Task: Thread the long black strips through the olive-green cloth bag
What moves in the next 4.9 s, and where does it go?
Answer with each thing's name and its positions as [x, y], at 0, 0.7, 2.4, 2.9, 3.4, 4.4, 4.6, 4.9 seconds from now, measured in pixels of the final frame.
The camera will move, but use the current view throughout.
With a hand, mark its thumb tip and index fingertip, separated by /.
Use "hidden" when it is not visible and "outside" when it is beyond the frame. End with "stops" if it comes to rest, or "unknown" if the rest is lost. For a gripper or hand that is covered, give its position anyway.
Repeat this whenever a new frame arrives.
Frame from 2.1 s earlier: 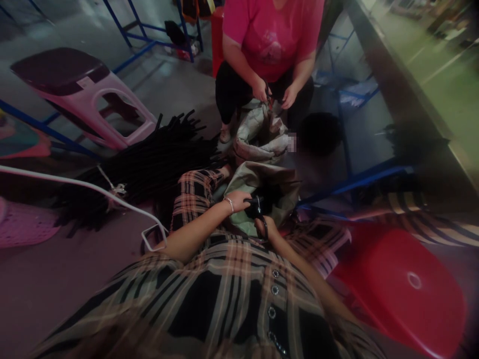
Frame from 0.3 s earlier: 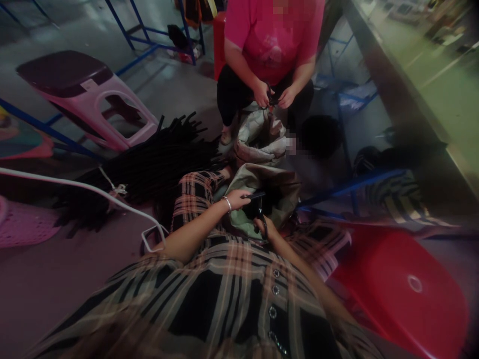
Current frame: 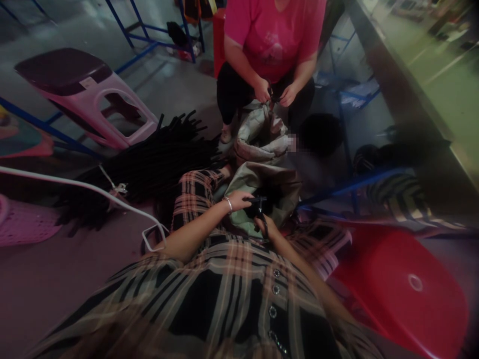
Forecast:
left hand: [250, 204]/[254, 200] [249, 204]/[253, 202] [247, 204]/[250, 203] [244, 202]/[240, 207] [244, 198]/[245, 202] [247, 203]/[251, 201] stops

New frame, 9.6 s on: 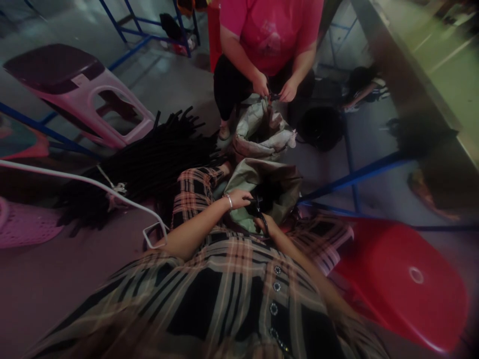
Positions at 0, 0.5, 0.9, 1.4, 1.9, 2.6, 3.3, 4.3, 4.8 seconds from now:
left hand: [249, 203]/[253, 202] [248, 200]/[249, 200] [248, 198]/[249, 196] [247, 196]/[248, 194] [248, 195]/[248, 193] [250, 198]/[252, 196] stops

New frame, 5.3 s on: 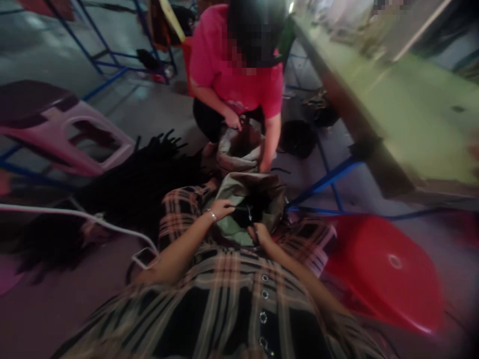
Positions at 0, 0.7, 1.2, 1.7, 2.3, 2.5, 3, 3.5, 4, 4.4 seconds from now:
left hand: [233, 210]/[233, 209] [232, 211]/[233, 210] [236, 210]/[237, 208] [237, 212]/[239, 210] [237, 213]/[239, 212] [237, 213]/[239, 212] [237, 211]/[238, 210] [234, 211]/[236, 209] [241, 210]/[239, 208] [242, 214]/[241, 211]

